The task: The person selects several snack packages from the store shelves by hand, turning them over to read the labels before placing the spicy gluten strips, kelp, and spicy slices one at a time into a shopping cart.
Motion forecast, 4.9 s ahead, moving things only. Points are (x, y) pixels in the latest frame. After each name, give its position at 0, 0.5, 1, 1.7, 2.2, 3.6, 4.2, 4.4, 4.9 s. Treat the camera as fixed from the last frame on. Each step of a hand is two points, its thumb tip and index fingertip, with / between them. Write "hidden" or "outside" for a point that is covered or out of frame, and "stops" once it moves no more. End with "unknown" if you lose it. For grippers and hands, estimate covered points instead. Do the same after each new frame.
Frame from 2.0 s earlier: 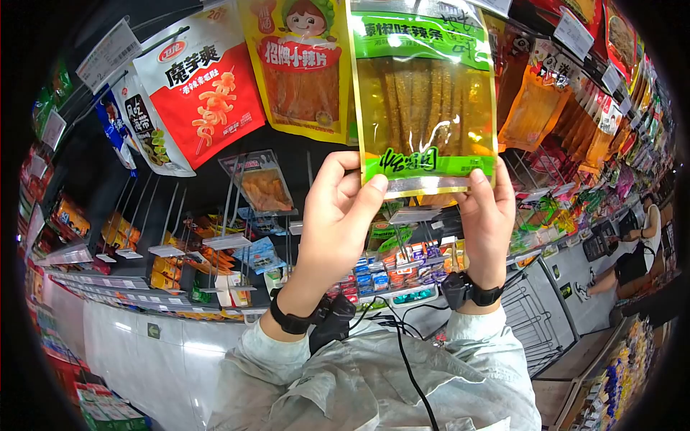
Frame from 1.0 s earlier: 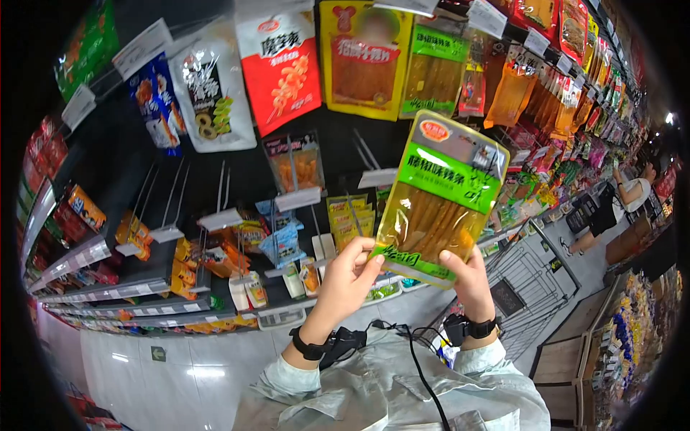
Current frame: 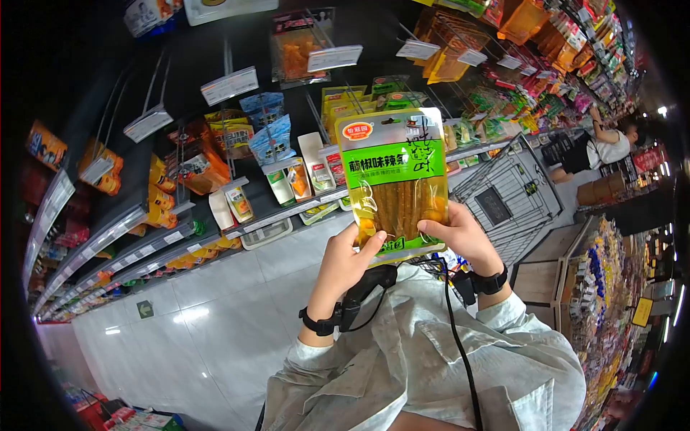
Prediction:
green spicy gluten strips packet: (396, 185) (465, 198) (505, 214) (529, 241) (533, 246) hidden hidden hidden hidden
left hand: (383, 236)/(378, 231) (451, 234)/(447, 230) (496, 245)/(493, 237) (520, 262)/(517, 246) (519, 263)/(516, 251) (389, 219)/(384, 206) (421, 23)/(397, 5) outside outside
right hand: (421, 225)/(414, 209) (480, 233)/(475, 220) (518, 241)/(514, 228) (536, 259)/(535, 249) (534, 258)/(533, 250) (442, 176)/(436, 164) (449, 32)/(448, 14) (437, 21)/(436, 2) (434, 22)/outside

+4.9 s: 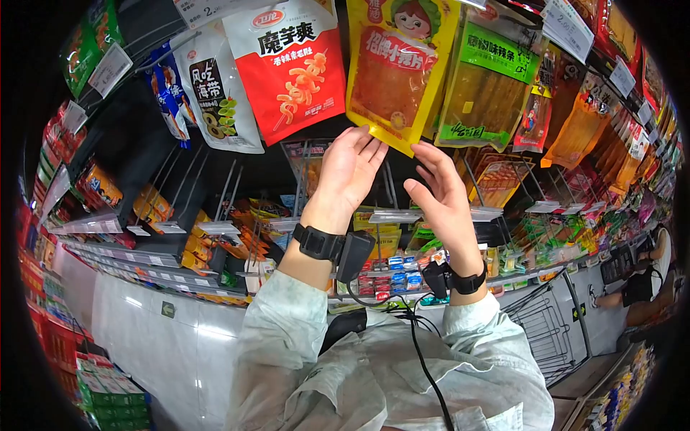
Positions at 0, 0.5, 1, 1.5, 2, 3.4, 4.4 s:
yellow spicy slices packet: (396, 65) (383, 72) (366, 96) (354, 112) (319, 186) (446, 357) (528, 415)
left hand: (363, 126)/(370, 122) (339, 144)/(340, 135) (301, 163)/(303, 136) (277, 195)/(280, 160) (270, 259)/(266, 230) (396, 373)/(402, 367) (494, 428)/(498, 414)
right hand: (409, 186)/(416, 146) (407, 190)/(413, 146) (413, 244)/(420, 194) (414, 285)/(427, 234) (388, 302)/(405, 262) (449, 399)/(452, 388) outside/(522, 424)

